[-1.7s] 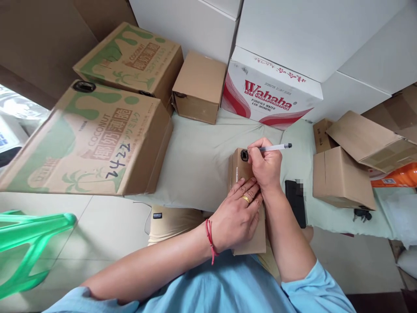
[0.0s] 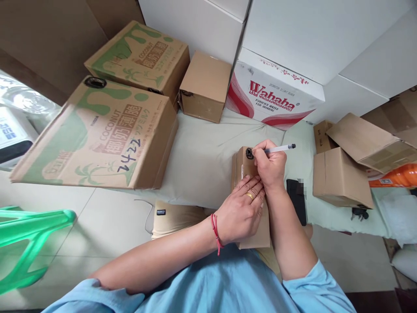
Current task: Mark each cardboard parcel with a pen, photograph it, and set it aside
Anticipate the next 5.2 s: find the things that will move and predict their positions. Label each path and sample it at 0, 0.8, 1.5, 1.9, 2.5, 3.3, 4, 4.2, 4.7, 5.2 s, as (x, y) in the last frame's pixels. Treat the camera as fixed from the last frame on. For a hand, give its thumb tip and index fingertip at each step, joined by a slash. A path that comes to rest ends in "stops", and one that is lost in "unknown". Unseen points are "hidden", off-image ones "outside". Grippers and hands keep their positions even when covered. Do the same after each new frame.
pen with black tip: (274, 150) (280, 148) (274, 147) (276, 147) (294, 183) (273, 183) stops
narrow taped brown parcel: (251, 196) (251, 195) (251, 195) (251, 195) (253, 196) (256, 184) (251, 182) (253, 180) (248, 193) (250, 177)
black smartphone: (296, 202) (296, 202) (296, 202) (296, 202) (296, 202) (298, 198) (302, 201) (302, 187) (277, 160) (316, 178)
left hand: (260, 207)/(268, 191) (259, 206)/(268, 191) (258, 207)/(268, 190) (260, 206)/(267, 191) (257, 202)/(267, 191) (225, 222)/(220, 194) (246, 225)/(263, 221) (249, 223)/(265, 218) (246, 224)/(260, 223) (233, 217)/(249, 216)
right hand: (255, 149)/(255, 156) (262, 147)/(261, 154) (257, 147)/(255, 150) (259, 147)/(259, 152) (288, 177)/(284, 173) (284, 205)/(304, 204) (292, 206)/(303, 203) (282, 195)/(298, 185) (247, 174)/(275, 161) (290, 186)/(317, 182)

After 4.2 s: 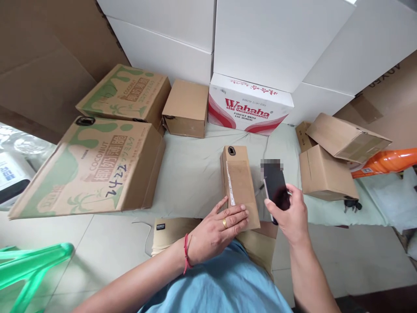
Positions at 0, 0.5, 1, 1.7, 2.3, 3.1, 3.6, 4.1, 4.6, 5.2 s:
narrow taped brown parcel: (239, 187) (236, 201) (237, 185) (234, 183) (231, 182) (292, 148) stops
black smartphone: (276, 189) (243, 168) (291, 178) (275, 203) stops
plain brown parcel with torn corner: (186, 108) (186, 108) (186, 108) (186, 108) (186, 108) (186, 108) (186, 108) (187, 105) (187, 106) (181, 120)
left hand: (236, 230)/(251, 223) (233, 231)/(246, 228) (221, 226)/(235, 223) unknown
right hand: (267, 198)/(283, 186) (227, 183)/(251, 168) (273, 189)/(297, 181) (267, 206)/(280, 196) (244, 220)/(247, 197) (294, 179)/(302, 173) (292, 205)/(292, 203) (291, 211)/(291, 209) (286, 207)/(284, 208) (284, 205)/(281, 205)

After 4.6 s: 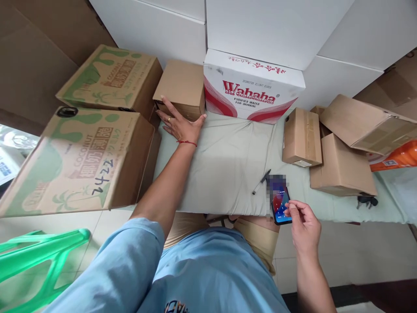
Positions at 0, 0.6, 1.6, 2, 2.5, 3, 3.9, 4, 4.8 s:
pen with black tip: (262, 181) (262, 181) (262, 181) (259, 176) (285, 161) (229, 165) (231, 174) (230, 175) (237, 186)
plain brown parcel with torn corner: (180, 91) (172, 107) (203, 198) (183, 214) (169, 219) (172, 214) stops
left hand: (205, 116)/(161, 100) (198, 131)/(148, 111) (213, 221)/(204, 161) (214, 228)/(210, 189) (220, 231)/(221, 217) (226, 239)/(234, 207) stops
right hand: (291, 203)/(289, 203) (289, 202)/(286, 201) (275, 183)/(270, 178) (260, 180)/(255, 180) (285, 147)/(289, 160) (224, 154)/(224, 149) (211, 162)/(212, 168) (210, 162)/(212, 169) (216, 173)/(214, 182)

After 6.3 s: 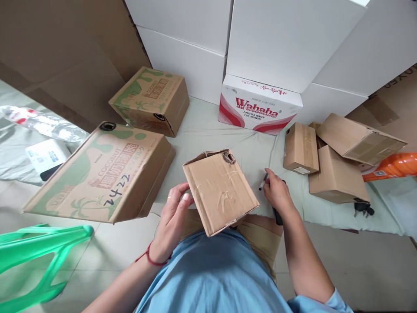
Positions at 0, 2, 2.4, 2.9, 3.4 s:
plain brown parcel with torn corner: (220, 191) (203, 190) (245, 180) (272, 197) (246, 206)
right hand: (267, 183)/(264, 172) (231, 229)/(240, 190) (273, 196)/(263, 190) unknown

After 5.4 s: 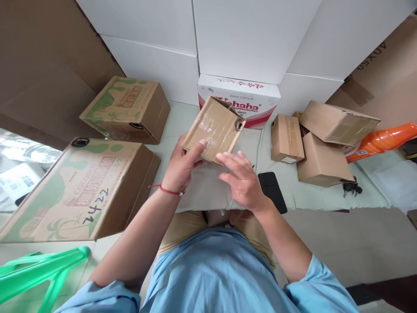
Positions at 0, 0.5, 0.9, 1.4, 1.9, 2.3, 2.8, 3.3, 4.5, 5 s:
black smartphone: (273, 192) (270, 189) (273, 191) (259, 160) (245, 154) (277, 178) (266, 189) (268, 191) stops
plain brown parcel with torn corner: (214, 131) (216, 154) (221, 147) (218, 144) (214, 143) (222, 147) (224, 149) (233, 150) (300, 128) (300, 128)
left hand: (202, 138)/(198, 134) (216, 176)/(202, 170) (220, 167)/(208, 163) (224, 160)/(209, 160) (225, 162)/(210, 161) (218, 168)/(207, 164) (214, 173)/(206, 168) (227, 190)/(221, 173) (191, 212)/(191, 227) unknown
right hand: (232, 175)/(218, 179) (264, 198)/(281, 192) (267, 201)/(281, 193) (242, 177)/(270, 163) (229, 168)/(261, 154) (267, 185)/(285, 178) (256, 188)/(274, 176) (218, 183)/(258, 163) (299, 156)/(290, 157) (268, 165)/(267, 168)

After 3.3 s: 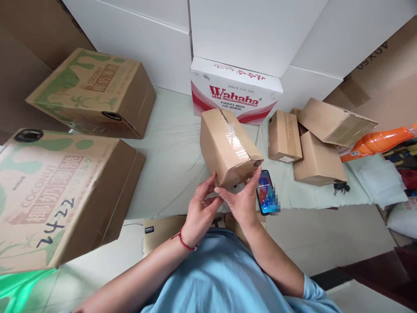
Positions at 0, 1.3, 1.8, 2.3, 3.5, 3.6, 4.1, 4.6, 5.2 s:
plain brown parcel with torn corner: (229, 148) (300, 127) stops
coconut carton marked 2422: (55, 198) (55, 198) (55, 198) (48, 201) (194, 171) (191, 169) (203, 156) (207, 152) (188, 158)
left hand: (225, 194)/(218, 174) (185, 220)/(184, 234) unknown
right hand: (215, 186)/(257, 163) (298, 156)/(289, 157) (269, 167)/(267, 169) (259, 189)/(257, 191) (241, 190)/(236, 179) (234, 198)/(229, 188) (215, 210)/(212, 207) (228, 203)/(227, 196) (257, 198)/(279, 183)

